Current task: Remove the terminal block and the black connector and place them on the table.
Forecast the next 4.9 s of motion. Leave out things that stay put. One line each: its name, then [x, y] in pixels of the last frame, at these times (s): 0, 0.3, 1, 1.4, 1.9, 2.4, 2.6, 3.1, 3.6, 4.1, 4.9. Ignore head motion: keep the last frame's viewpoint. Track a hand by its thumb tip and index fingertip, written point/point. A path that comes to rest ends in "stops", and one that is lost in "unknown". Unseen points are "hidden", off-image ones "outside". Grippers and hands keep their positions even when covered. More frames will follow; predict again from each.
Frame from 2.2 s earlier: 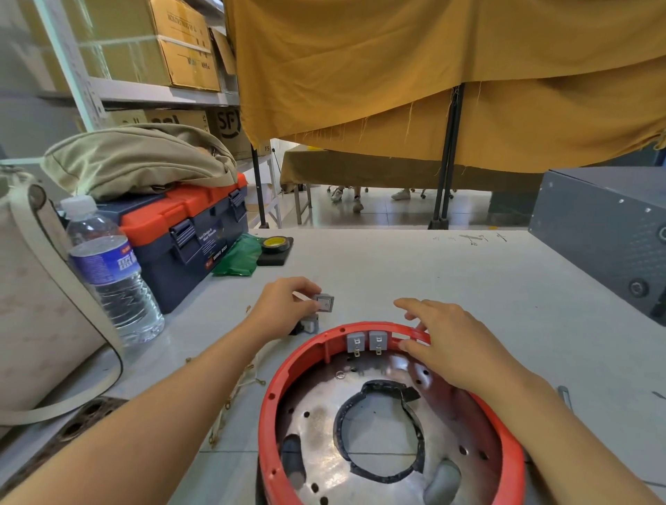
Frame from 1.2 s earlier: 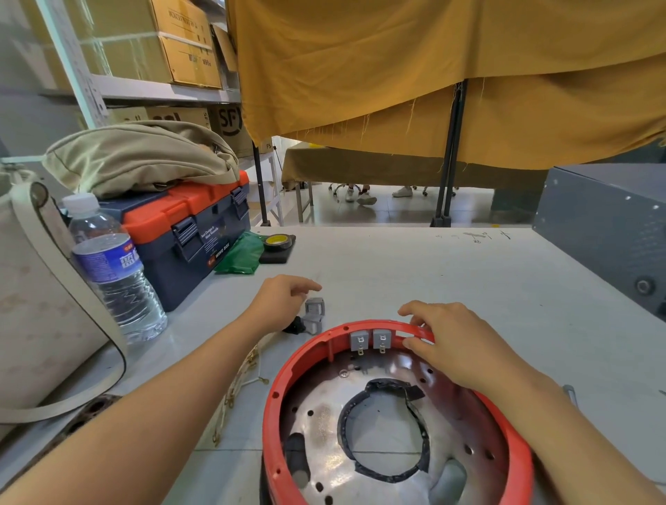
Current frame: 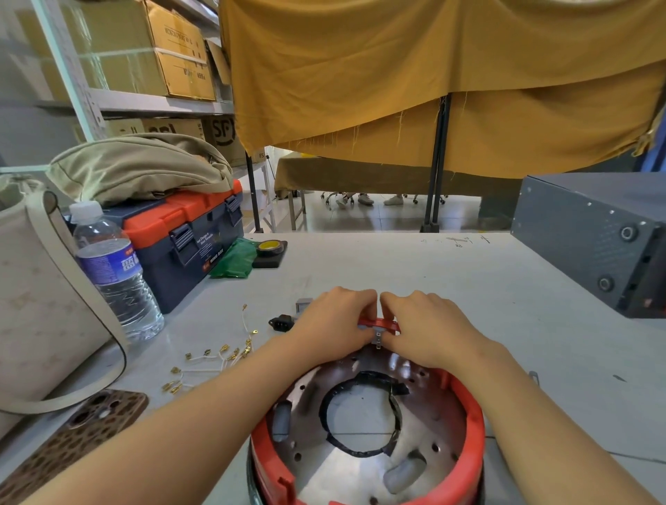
gray terminal block: [378, 333] [377, 333] [378, 334] [379, 333] [380, 333] [380, 333] [379, 332] [380, 332] [381, 332] [381, 317] [364, 295]
left hand: [373, 328]/[370, 318] [376, 327]/[375, 312] [371, 320]/[373, 314] [371, 318]/[371, 315] [373, 326]/[372, 316] [375, 329]/[371, 315] [375, 329]/[371, 315] [375, 329]/[371, 314] [376, 325]/[373, 314] [384, 330]/[381, 300] [370, 298]/[371, 276]
right hand: [375, 325]/[389, 313] [372, 328]/[388, 316] [376, 323]/[395, 319] [380, 320]/[393, 319] [380, 325]/[392, 317] [380, 330]/[396, 326] [381, 332]/[398, 327] [382, 330]/[398, 327] [384, 325]/[400, 328] [386, 324]/[397, 325] [382, 326]/[364, 280]

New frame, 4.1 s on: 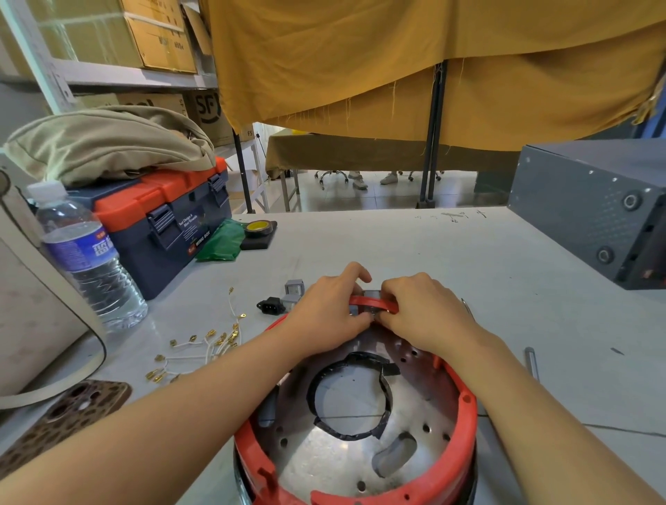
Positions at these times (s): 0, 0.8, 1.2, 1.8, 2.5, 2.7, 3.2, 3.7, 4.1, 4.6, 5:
gray terminal block: [371, 297] [353, 274] [288, 258] [298, 276] stops
gray terminal block: hidden [350, 315] [350, 315] [350, 315] [350, 315] [350, 315] [363, 315] stops
left hand: [375, 310]/[372, 279] [360, 277]/[361, 254] [281, 253]/[287, 243] [285, 269]/[295, 265] [326, 271]/[330, 274] [342, 296]/[348, 291] [350, 296]/[364, 292] [360, 305]/[361, 294] [358, 302]/[356, 296] [358, 300]/[356, 293] [360, 310]/[357, 292]
right hand: [377, 304]/[389, 305] [373, 306]/[353, 259] [361, 297]/[363, 309] [362, 298]/[365, 312] [362, 298]/[354, 298] [363, 295]/[348, 289] [372, 295]/[380, 297] [359, 302]/[377, 299] [364, 301]/[381, 303] [366, 297]/[382, 302] [366, 309]/[382, 304]

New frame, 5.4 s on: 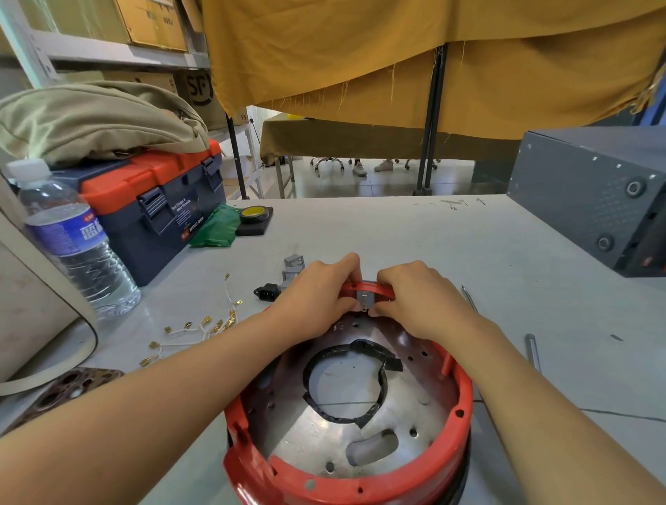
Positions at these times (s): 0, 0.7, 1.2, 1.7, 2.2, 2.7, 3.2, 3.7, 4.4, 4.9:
gray terminal block: [365, 300] [365, 299] [366, 298] [365, 297] [366, 298] [368, 291] [364, 276] [347, 256] [287, 241] [294, 253]
left hand: [360, 298]/[355, 281] [362, 304]/[353, 282] [359, 300]/[353, 282] [361, 302]/[363, 273] [361, 300]/[367, 291] [361, 290]/[368, 289] [369, 274]/[370, 270] [351, 255]/[354, 243] [290, 242]/[287, 229] [293, 248]/[288, 243]
right hand: [369, 304]/[388, 299] [366, 305]/[383, 299] [366, 306]/[386, 303] [366, 303]/[383, 301] [368, 306]/[389, 304] [368, 296]/[381, 306] [363, 297]/[367, 288] [360, 276]/[363, 288] [360, 276]/[378, 303] [358, 276]/[371, 301]

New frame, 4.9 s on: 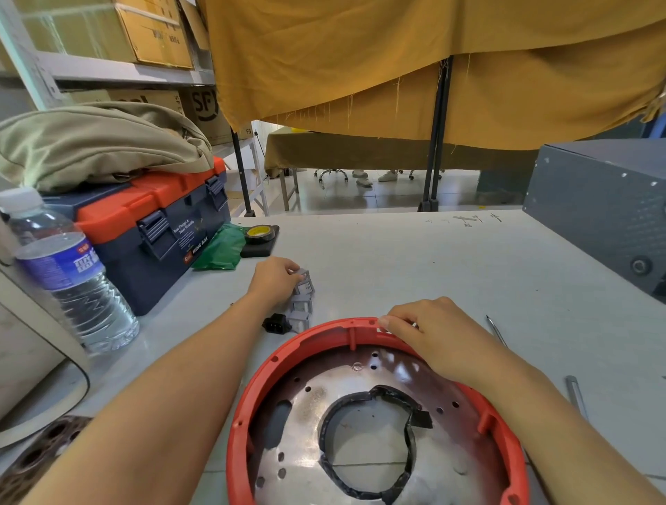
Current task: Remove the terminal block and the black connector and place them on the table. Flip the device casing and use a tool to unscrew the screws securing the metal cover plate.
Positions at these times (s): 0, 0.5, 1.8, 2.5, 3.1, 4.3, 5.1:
red round casing with metal plate: [375, 439] [374, 438] [394, 384] [437, 355] [390, 397] [386, 399] [417, 433]
slim silver screwdriver: [575, 397] [575, 397] [575, 397] [575, 397] hidden hidden [547, 323]
left hand: [301, 272]/[296, 266] [309, 276]/[313, 273] [293, 304]/[302, 293] [257, 271]/[290, 288] [286, 364]/[304, 355] [346, 330]/[335, 294] [311, 334]/[327, 322]
right hand: [376, 311]/[390, 338] [378, 310]/[390, 336] [529, 267]/[491, 278] [468, 334]/[450, 317] [405, 425]/[388, 413] [568, 383]/[590, 394] [524, 281]/[499, 300]

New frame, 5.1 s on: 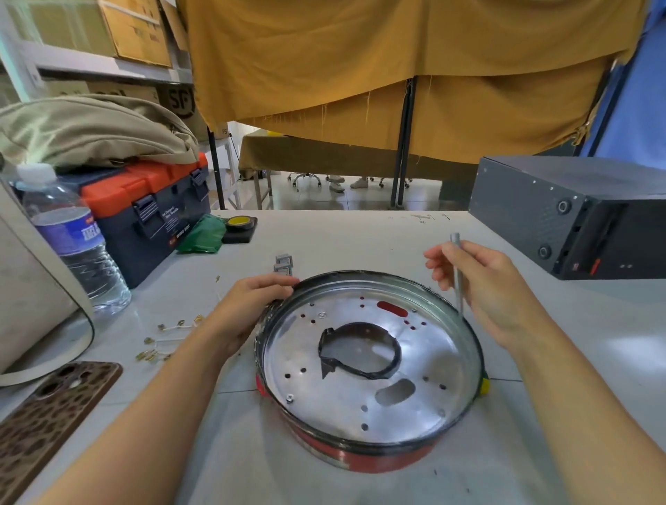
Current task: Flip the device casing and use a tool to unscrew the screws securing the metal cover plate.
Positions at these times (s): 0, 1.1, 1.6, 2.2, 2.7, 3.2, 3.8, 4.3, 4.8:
red round casing with metal plate: [369, 364] [388, 383] [385, 381] [382, 379] [385, 379] stops
slim silver screwdriver: [458, 275] [331, 278] [326, 279] [313, 278] stops
left hand: [288, 292]/[302, 283] [298, 306]/[320, 302] unknown
right hand: [441, 243]/[424, 256] [317, 287]/[314, 294] [311, 287]/[314, 298] [298, 267]/[315, 289] [300, 274]/[308, 292] [301, 277]/[307, 292] [299, 262]/[319, 293] [294, 271]/[305, 292] [297, 275]/[305, 293]

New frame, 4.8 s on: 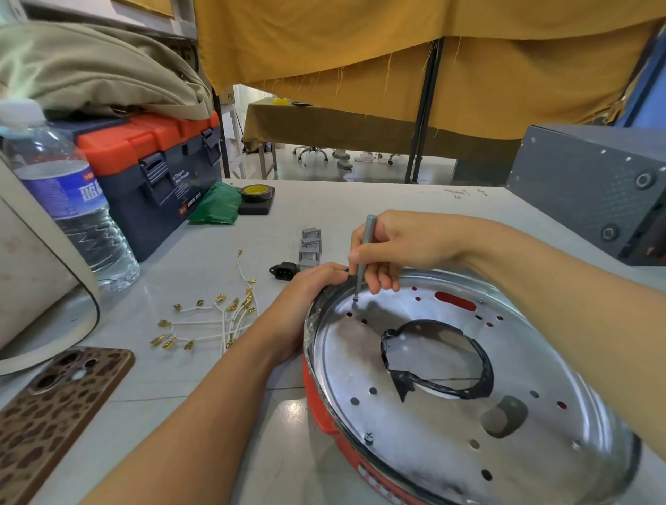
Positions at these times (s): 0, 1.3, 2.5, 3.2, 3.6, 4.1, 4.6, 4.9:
red round casing with metal plate: [455, 381] [455, 379] [461, 381] [479, 391] stops
slim silver screwdriver: [364, 256] [367, 258] [370, 256] [382, 263] [387, 264] [391, 268] [387, 263] [387, 264]
left hand: [345, 274]/[357, 278] [344, 273]/[359, 280] [349, 275]/[363, 278] [354, 289]/[367, 293] [361, 281]/[377, 292] [351, 284]/[364, 285] stops
right hand: [346, 251]/[354, 273] [348, 251]/[368, 274] [347, 250]/[359, 275] [367, 267]/[368, 282] [362, 250]/[372, 276] [374, 259]/[380, 279] [371, 243]/[373, 270] [373, 242]/[373, 275]

